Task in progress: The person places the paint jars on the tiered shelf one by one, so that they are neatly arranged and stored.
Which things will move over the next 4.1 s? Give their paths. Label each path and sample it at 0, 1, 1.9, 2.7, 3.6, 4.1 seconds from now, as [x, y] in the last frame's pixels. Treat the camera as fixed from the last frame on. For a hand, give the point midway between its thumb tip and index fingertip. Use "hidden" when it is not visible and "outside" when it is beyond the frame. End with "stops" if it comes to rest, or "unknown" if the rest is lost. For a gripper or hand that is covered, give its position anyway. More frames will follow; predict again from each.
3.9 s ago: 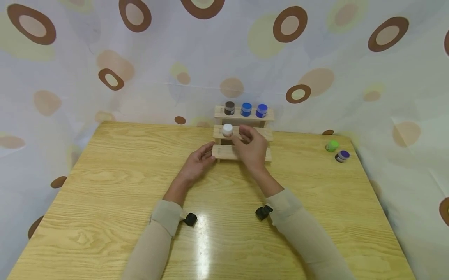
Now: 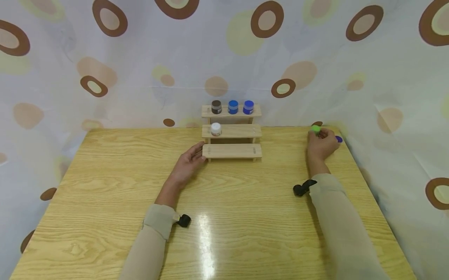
green-lidded paint jar: [315, 131] [281, 123] [249, 125] [234, 128] stops
right hand: [317, 130] [285, 122] [255, 125] [239, 128] [256, 128] [271, 129]

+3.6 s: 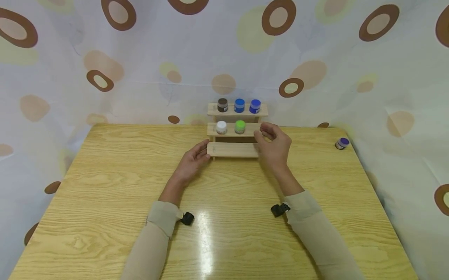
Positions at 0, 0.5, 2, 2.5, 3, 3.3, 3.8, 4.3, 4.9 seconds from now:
purple-lidded paint jar: [342, 143] [342, 143] [342, 143] [342, 143] [342, 143] [342, 143] [344, 144] [345, 143] [331, 133]
right hand: [262, 128] [278, 129] [329, 142] [345, 149] [351, 150] [350, 147] [347, 140] [344, 140] [330, 130]

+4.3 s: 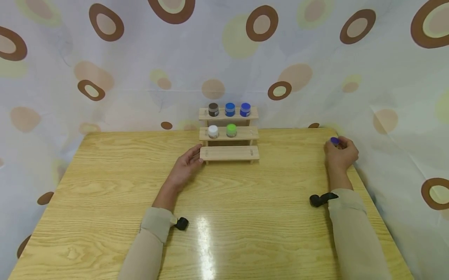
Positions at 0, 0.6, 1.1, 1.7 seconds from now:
purple-lidded paint jar: [334, 142] [320, 133] [293, 126] [262, 128]
right hand: [334, 139] [319, 130] [293, 124] [264, 127]

